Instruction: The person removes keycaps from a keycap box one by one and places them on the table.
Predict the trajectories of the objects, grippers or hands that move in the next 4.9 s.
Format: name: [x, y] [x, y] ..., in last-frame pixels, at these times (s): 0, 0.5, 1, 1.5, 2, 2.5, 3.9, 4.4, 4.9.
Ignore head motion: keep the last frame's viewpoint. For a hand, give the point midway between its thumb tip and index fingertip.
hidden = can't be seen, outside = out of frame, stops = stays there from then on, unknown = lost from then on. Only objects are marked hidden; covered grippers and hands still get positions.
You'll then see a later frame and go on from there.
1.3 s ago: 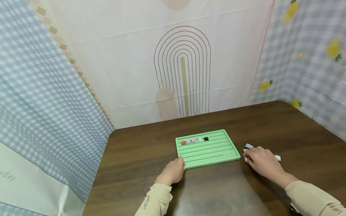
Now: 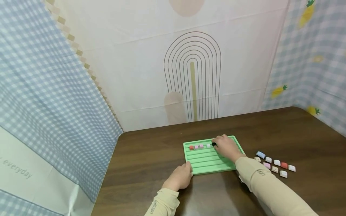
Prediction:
black keycap: [214, 145] [213, 144] [231, 142] [266, 169] [265, 168] hidden hidden [264, 170] [264, 170]
white keycap: [208, 146] [208, 146] [208, 146] [208, 146] [208, 146] [208, 146] hidden [256, 152] [271, 172]
right hand: [214, 144] [213, 144] [231, 144] [264, 169] [261, 167] [222, 147] [216, 142] [254, 153] [272, 171]

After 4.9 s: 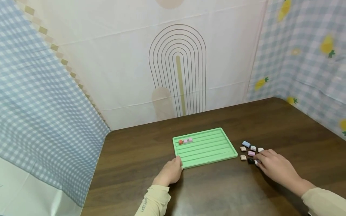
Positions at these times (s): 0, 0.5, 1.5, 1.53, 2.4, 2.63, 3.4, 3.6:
pink keycap: [190, 140] [190, 140] [190, 140] [190, 140] [193, 139] [205, 137] [265, 163] [264, 165]
right hand: [257, 161] [256, 159] [191, 140] [191, 140] [193, 138] [204, 137] [262, 163] [261, 166]

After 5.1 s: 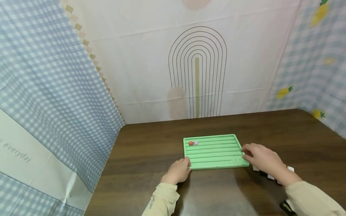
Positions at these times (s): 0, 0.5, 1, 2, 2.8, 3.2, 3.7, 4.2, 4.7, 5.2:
pink keycap: [196, 143] [196, 143] [196, 144] [214, 140] [297, 177] [292, 185] stops
right hand: [241, 155] [206, 144] [196, 144] [214, 140] [293, 176] [288, 185] [285, 176] [236, 150] [198, 143] [191, 144]

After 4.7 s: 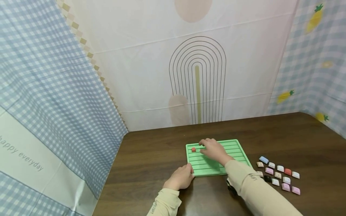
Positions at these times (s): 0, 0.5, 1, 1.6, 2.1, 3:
red keycap: [194, 150] [193, 149] [199, 147] [263, 156] [299, 180] [296, 182]
right hand: [201, 148] [194, 149] [200, 148] [260, 157] [296, 179] [294, 181]

